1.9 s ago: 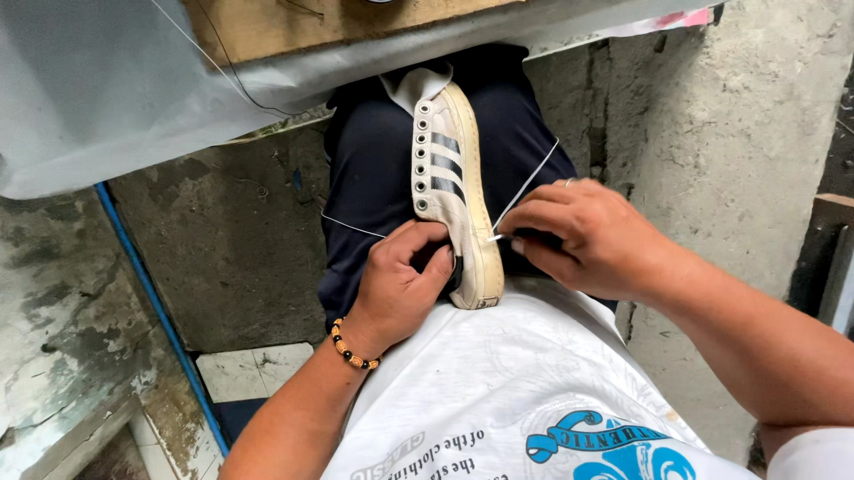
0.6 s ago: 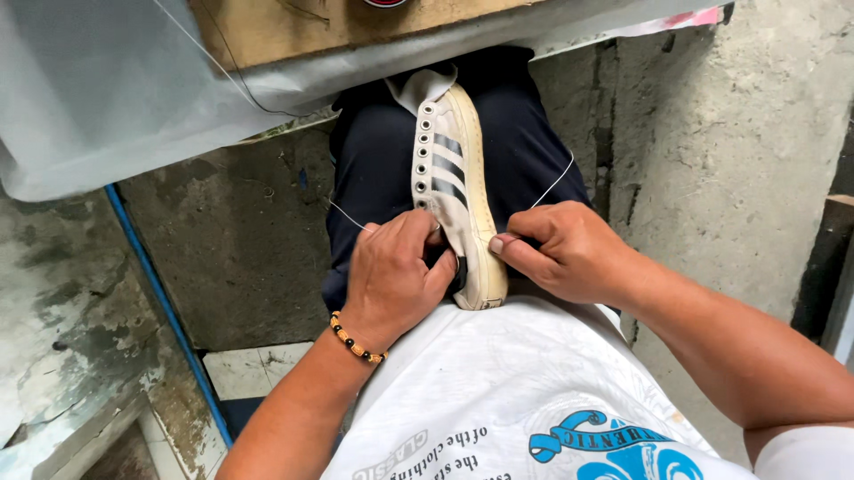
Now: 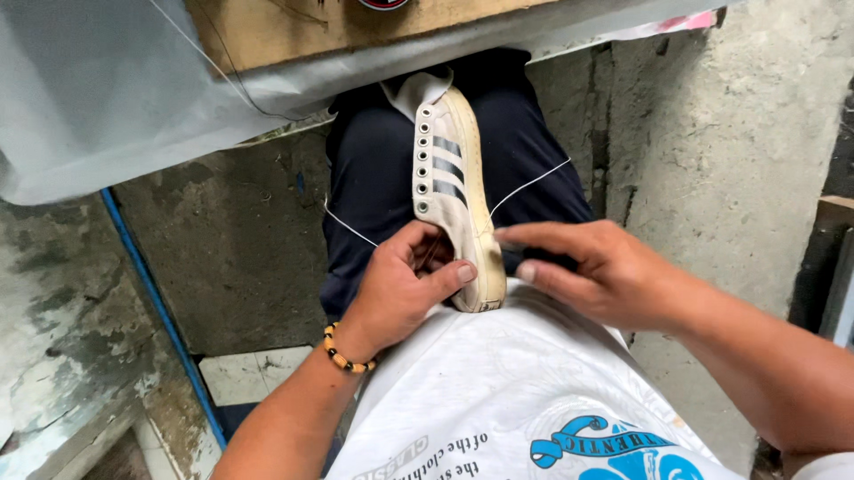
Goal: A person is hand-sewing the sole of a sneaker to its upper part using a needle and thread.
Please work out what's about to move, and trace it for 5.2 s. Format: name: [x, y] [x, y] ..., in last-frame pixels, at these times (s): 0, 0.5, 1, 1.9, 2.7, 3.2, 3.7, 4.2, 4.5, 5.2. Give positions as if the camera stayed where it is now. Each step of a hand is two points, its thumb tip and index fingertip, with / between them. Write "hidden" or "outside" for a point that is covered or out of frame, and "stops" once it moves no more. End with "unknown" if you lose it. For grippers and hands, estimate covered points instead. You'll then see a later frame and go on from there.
stitching awl with dark handle: [536, 255] [524, 253] [523, 252] [511, 243] [513, 227] [503, 234] [505, 230] [505, 242] [506, 236] [516, 228]
white sewing thread: [528, 184] [533, 186] [533, 186] [533, 186] [543, 165] [545, 171] [544, 169] [527, 173] [522, 176] [537, 171]
left hand: [475, 269]/[460, 245] [467, 255]/[469, 235] [466, 256]/[468, 239] [470, 253]/[484, 225] [447, 250]/[426, 236] [387, 253]/[389, 247] [451, 248]/[464, 234] [445, 243]/[445, 223] [383, 241]/[388, 210] [435, 242]/[445, 234]
right hand: [530, 254]/[508, 236] [514, 255]/[492, 236] [510, 252]/[489, 236] [507, 249]/[483, 248] [511, 241]/[500, 225] [505, 241]/[500, 228] [494, 240]/[498, 222] [507, 255]/[499, 268] [516, 242]/[494, 246] [511, 230]/[500, 221]

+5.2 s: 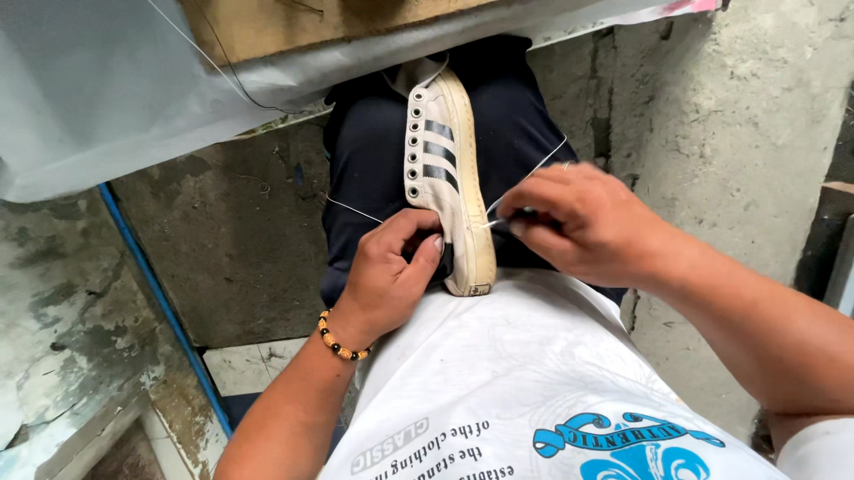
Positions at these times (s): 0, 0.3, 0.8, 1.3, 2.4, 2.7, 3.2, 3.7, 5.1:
white sneaker with black stripes: [446, 176] [449, 176] [488, 185] [479, 185] [471, 182] [467, 181] [473, 181] [465, 178] [431, 185]
stitching awl with dark handle: [518, 221] [629, 191] [582, 180] [621, 248] [541, 227] [533, 225] [555, 217] [573, 214] hidden
white sewing thread: [539, 163] [545, 188] [549, 153] [553, 232] [590, 174] [580, 170] [588, 168] [549, 181] [596, 194]
left hand: [436, 236]/[446, 227] [444, 239]/[460, 241] [512, 250]/[530, 236] [495, 246]/[481, 236] [462, 239]/[440, 225] [437, 228]/[408, 236] [459, 245]/[444, 230] [491, 221]/[477, 224] [415, 131]/[411, 123]
right hand: [513, 223]/[502, 214] [656, 186]/[622, 170] [594, 190]/[559, 159] [617, 219]/[583, 245] [501, 243]/[545, 228] [497, 246]/[538, 235] [520, 236]/[529, 213] [548, 221]/[545, 201] [471, 246]/[467, 160]

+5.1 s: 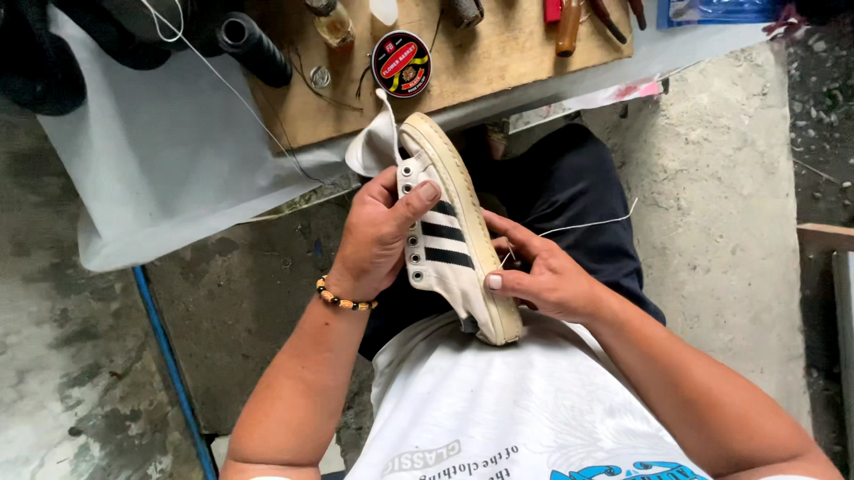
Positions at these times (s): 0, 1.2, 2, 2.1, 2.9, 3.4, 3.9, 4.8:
white sneaker with black stripes: [451, 229] [447, 207] [464, 175] [473, 213] [441, 241] [431, 229] [416, 212] [406, 212]
stitching awl with dark handle: hidden hidden [556, 226] hidden hidden hidden hidden [500, 249]
white sewing thread: [582, 225] [556, 192] [418, 190] [396, 190] [533, 185] [527, 183] [517, 176] [505, 176]
left hand: [440, 185]/[435, 182] [453, 179]/[440, 166] [495, 235]/[494, 216] [499, 270]/[502, 258] [485, 229]/[489, 244] [415, 198]/[415, 178] [409, 210]/[406, 189] [402, 208]/[397, 187]
right hand: [487, 279]/[476, 212] [490, 253]/[472, 188] [552, 179]/[499, 179] [537, 190]/[492, 205] [506, 242]/[465, 217] [507, 262]/[466, 198] [497, 261]/[457, 190] [486, 302]/[450, 206]

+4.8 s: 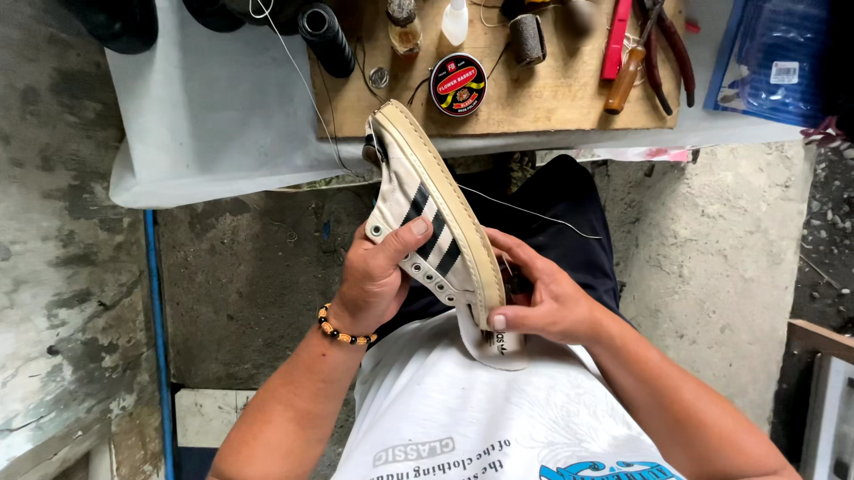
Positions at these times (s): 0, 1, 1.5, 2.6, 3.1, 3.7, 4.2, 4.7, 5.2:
white sneaker with black stripes: [434, 224] [437, 222] [434, 227] [437, 225] [434, 223] [441, 224] [450, 216] [450, 228] [453, 217]
white sewing thread: [534, 213] [547, 227] [539, 223] [541, 227] [535, 223] [536, 224] [543, 223] stops
left hand: [431, 220]/[432, 200] [457, 214]/[458, 206] [474, 238]/[478, 256] [476, 239]/[482, 251] [435, 215]/[434, 200] [447, 222]/[449, 205] [403, 195]/[413, 200] [434, 190]/[440, 171] [433, 190]/[427, 164]
right hand: [489, 326]/[474, 228] [502, 275]/[460, 243] [499, 254]/[450, 245] [497, 272]/[467, 240] [494, 290]/[466, 235] [495, 290]/[466, 217] [498, 298]/[476, 220] [491, 310]/[476, 226] [491, 296]/[487, 217]

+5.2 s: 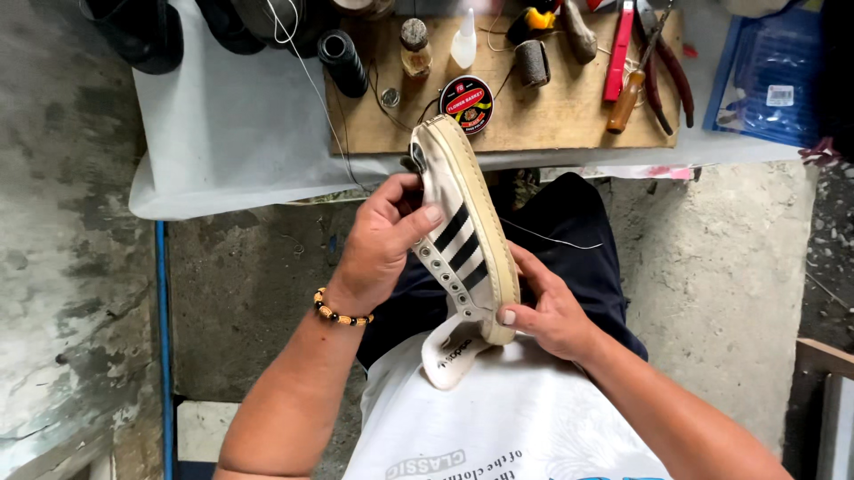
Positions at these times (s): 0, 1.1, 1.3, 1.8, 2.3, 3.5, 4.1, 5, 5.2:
white sneaker with black stripes: [462, 233] [453, 241] [457, 242] [450, 245] [483, 245] [437, 228] [461, 241] [498, 269] [496, 269]
stitching awl with dark handle: hidden hidden hidden hidden hidden hidden hidden [617, 319] [563, 323]
white sewing thread: [550, 239] [543, 237] [544, 236] [539, 237] hidden [549, 266] [535, 264] [564, 281] [555, 267]
left hand: [444, 208]/[438, 183] [410, 171]/[425, 165] [455, 187]/[445, 163] [430, 183]/[421, 186] [448, 324]/[438, 280] [483, 292]/[456, 255] [495, 324]/[484, 317] [517, 312]/[515, 305] [499, 317]/[500, 306]
right hand: [499, 311]/[494, 234] [495, 323]/[489, 242] [496, 318]/[488, 239] [498, 319]/[479, 246] [572, 233]/[516, 270] [477, 334]/[458, 265] [503, 336]/[491, 268] [598, 318]/[593, 286] [566, 333]/[554, 310]

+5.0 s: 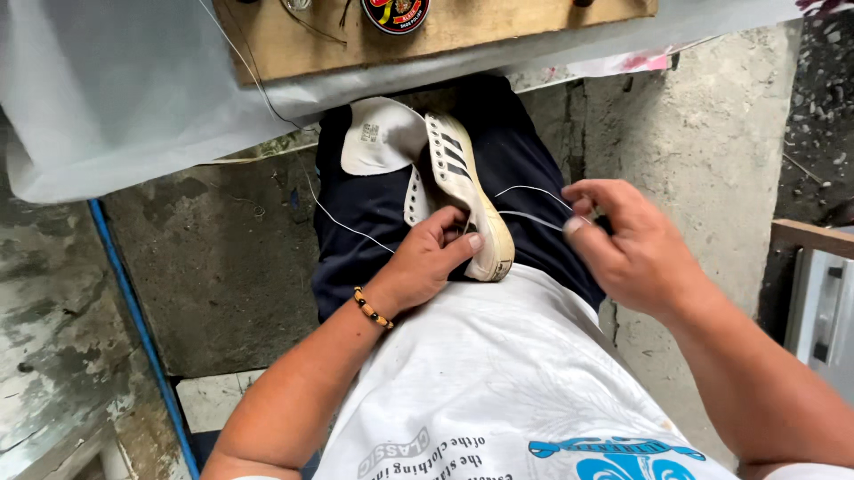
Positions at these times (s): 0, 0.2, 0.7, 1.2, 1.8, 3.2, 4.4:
stitching awl with dark handle: [594, 224] [536, 238] [515, 233] [515, 231] [511, 225] [494, 229] hidden
white sewing thread: [531, 191] [519, 176] stops
left hand: [486, 235]/[483, 227] [468, 243]/[468, 231] [477, 231]/[472, 226] [476, 231]/[472, 225] [457, 242]/[455, 243] [472, 244]/[467, 248] [467, 248]/[466, 246]
right hand: [573, 227]/[565, 192] [540, 249]/[525, 226] [504, 238]/[485, 217] [509, 235]/[487, 218] [510, 229]/[486, 217] [505, 228]/[491, 232] [491, 242]/[490, 236]

